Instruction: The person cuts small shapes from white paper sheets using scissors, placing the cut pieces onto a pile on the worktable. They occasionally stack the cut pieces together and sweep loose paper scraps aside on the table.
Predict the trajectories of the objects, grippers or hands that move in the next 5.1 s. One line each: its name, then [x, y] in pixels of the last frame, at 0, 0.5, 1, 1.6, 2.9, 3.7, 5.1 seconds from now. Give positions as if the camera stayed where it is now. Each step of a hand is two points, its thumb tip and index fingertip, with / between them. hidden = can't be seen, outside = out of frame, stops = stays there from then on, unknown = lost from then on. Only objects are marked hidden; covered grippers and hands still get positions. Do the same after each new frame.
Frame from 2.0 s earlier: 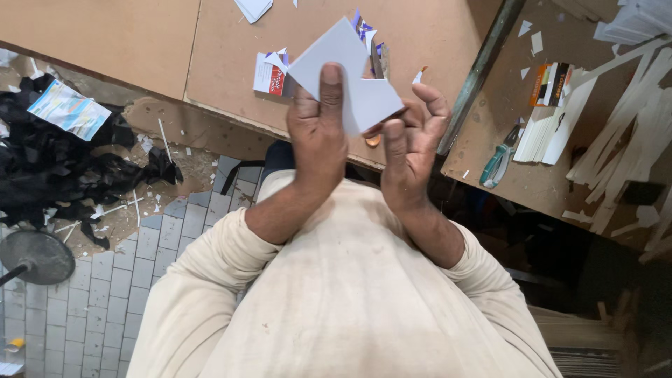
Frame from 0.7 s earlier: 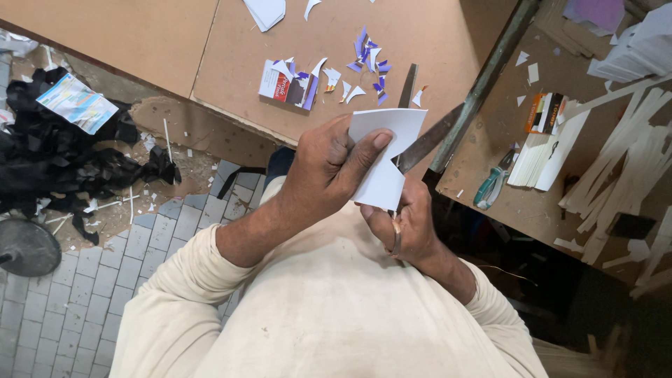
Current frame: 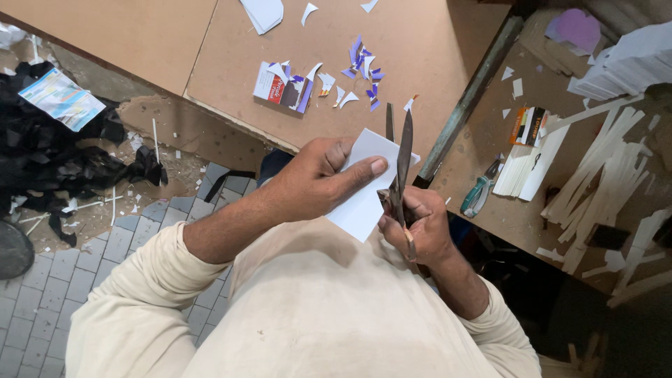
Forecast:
large metal scissors with copper handles: [398, 189] [391, 160] [424, 134] [395, 156] [374, 149] [374, 98] [374, 98]
white paper card with printed back: [365, 184] [358, 140] [356, 152] [359, 113] [350, 121] outside outside
left hand: [378, 163]/[380, 173] [368, 120]/[373, 133] [371, 151]/[374, 148] [374, 116]/[375, 113] [355, 126]/[350, 131] [268, 68]/[254, 52] [271, 77]/[278, 55]
right hand: [382, 219]/[380, 210] [374, 192]/[379, 196] [391, 177]/[384, 167] [365, 200]/[370, 178] [368, 182]/[376, 187] [305, 112]/[323, 77] [288, 76]/[287, 57]

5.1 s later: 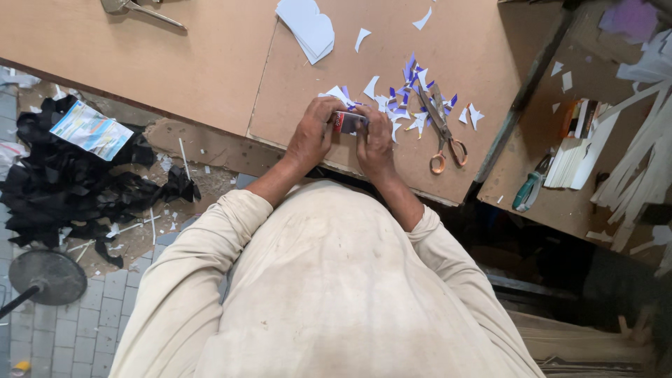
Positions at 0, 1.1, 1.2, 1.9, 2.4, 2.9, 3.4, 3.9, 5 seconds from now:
large metal scissors with copper handles: [442, 128] [452, 150] [446, 144] [464, 152] [443, 157] [448, 166] [461, 153] [462, 140] [434, 158]
white paper card with printed back: [348, 122] [381, 121] [393, 120] [446, 132] [434, 127] [417, 146] [406, 129] [399, 150] [412, 110]
left hand: [337, 118]/[348, 98] [387, 105]/[387, 116] [406, 98]/[402, 112] [464, 111]/[462, 109] [456, 102]/[454, 102] [444, 122]/[428, 137] [429, 110]/[429, 122] [423, 155]/[424, 150] [433, 119]/[434, 107]
right hand: [355, 115]/[356, 99] [440, 168]/[449, 164] [431, 169]/[428, 164] [409, 184]/[413, 146] [407, 179]/[406, 166] [419, 190]/[429, 189] [431, 186]/[432, 175] [435, 177]/[429, 164] [413, 186]/[413, 169]

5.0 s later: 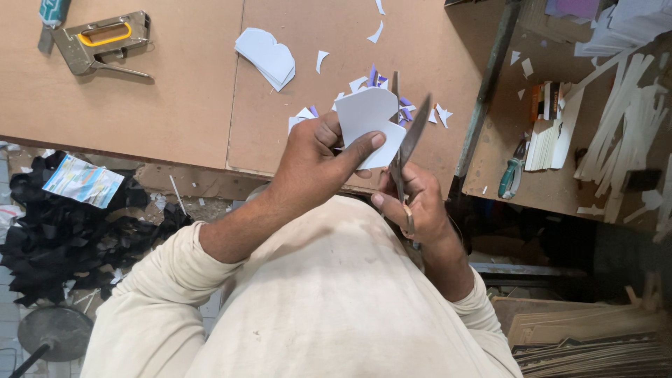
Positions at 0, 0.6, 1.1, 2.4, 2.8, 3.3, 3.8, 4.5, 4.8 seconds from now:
large metal scissors with copper handles: [397, 168] [399, 139] [396, 135] [396, 135] [396, 135] [396, 135] [400, 135] [397, 136] [417, 141]
white paper card with printed back: [370, 126] [287, 58] [274, 56] stops
white paper card with printed back: [307, 133] [307, 133] [307, 133] [315, 141] [324, 138] [320, 128] [349, 123] [342, 120] [353, 115]
left hand: [379, 138]/[382, 126] [300, 62]/[296, 63] [273, 116]/[265, 112] [305, 138]/[313, 114] [325, 142]/[319, 129] [320, 113]/[324, 118] [349, 107]/[350, 111] [340, 100]/[345, 108] [348, 96]/[356, 96]
right hand: [380, 199]/[378, 181] [382, 163]/[401, 169] [314, 161]/[312, 137] [320, 130]/[319, 119] [332, 134]/[325, 130] [404, 164]/[417, 146] [393, 158]/[412, 147] [392, 162]/[386, 156] [390, 178]/[386, 172]

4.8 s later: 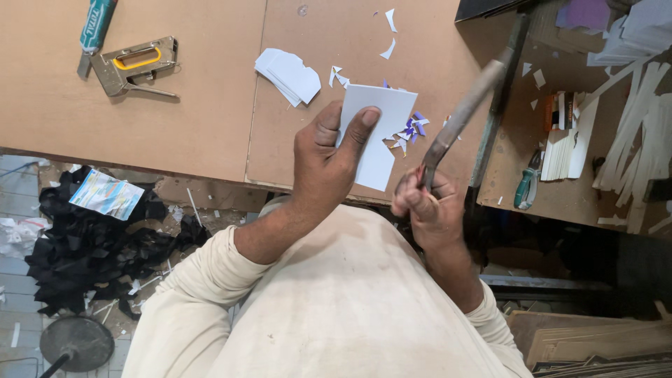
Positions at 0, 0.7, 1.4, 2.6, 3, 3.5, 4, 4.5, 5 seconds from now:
large metal scissors with copper handles: [434, 155] [409, 166] [413, 181] [404, 175] [406, 175] [404, 168] [414, 138] stops
white paper card with printed back: [375, 133] [399, 154] [380, 174] [372, 126] [371, 123] [367, 125] [294, 77] stops
left hand: [372, 116]/[378, 116] [401, 136]/[402, 133] [392, 154]/[391, 150] [392, 136]/[394, 133] [392, 133]/[394, 131] [380, 136]/[379, 136] [287, 90]/[275, 100] [287, 138]/[282, 141] [312, 168]/[307, 143]
right hand: [410, 191]/[404, 186] [377, 205]/[375, 187] [398, 208]/[407, 208] [377, 222]/[388, 177] [385, 211]/[388, 192] [390, 202]/[408, 206] [405, 160]/[424, 153] [328, 171]/[323, 148] [331, 160]/[328, 149]

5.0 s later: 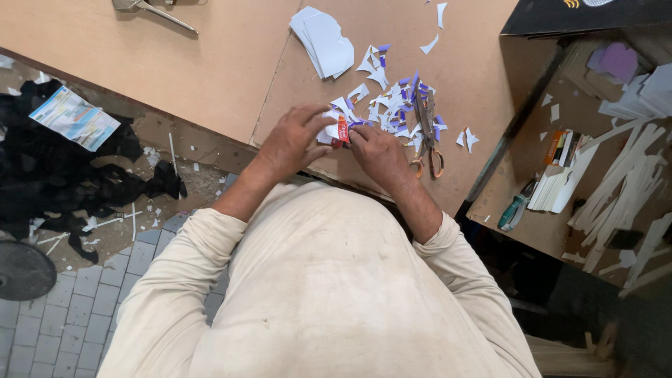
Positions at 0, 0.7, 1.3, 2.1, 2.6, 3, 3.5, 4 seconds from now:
large metal scissors with copper handles: [428, 135] [428, 135] [428, 135] [426, 163] [433, 185] [430, 173] [416, 183] [421, 194]
white paper card with printed back: [339, 129] [353, 140] [365, 138] [375, 139] [436, 154] [434, 159] [416, 165] [403, 185]
left hand: [332, 147]/[335, 119] [347, 134]/[362, 117] [362, 148]/[376, 131] [392, 131]/[392, 131] [464, 141]/[463, 143] [460, 147]/[463, 142] [446, 152]/[447, 156] [437, 179]/[428, 183]
right hand: [349, 142]/[349, 130] [363, 133]/[363, 118] [390, 137]/[392, 122] [414, 182]/[417, 179] [424, 224]/[421, 195] [405, 207]/[416, 179] [410, 215]/[403, 194] [415, 221]/[413, 214]

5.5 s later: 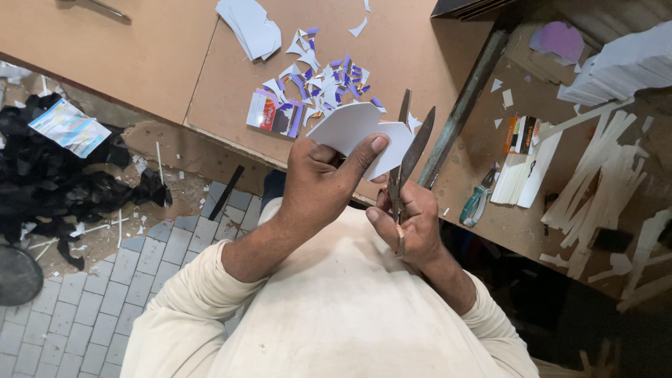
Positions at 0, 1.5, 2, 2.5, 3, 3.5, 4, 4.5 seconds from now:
large metal scissors with copper handles: [397, 181] [364, 161] [347, 115] [349, 130] stops
white paper card with printed back: [362, 134] [335, 120] [248, 22] stops
left hand: [379, 144]/[380, 135] [337, 128]/[323, 132] [227, 61]/[218, 70] [206, 88]/[206, 90] [231, 107]/[221, 79] [238, 109]/[249, 93] [241, 114]/[244, 99] [241, 111]/[250, 84]
right hand: [373, 212]/[377, 189] [356, 188]/[365, 181] [333, 143]/[339, 118] [261, 129]/[259, 108] [255, 116]/[250, 105] [255, 128]/[252, 94] [264, 125]/[261, 102] [263, 100]/[256, 86]

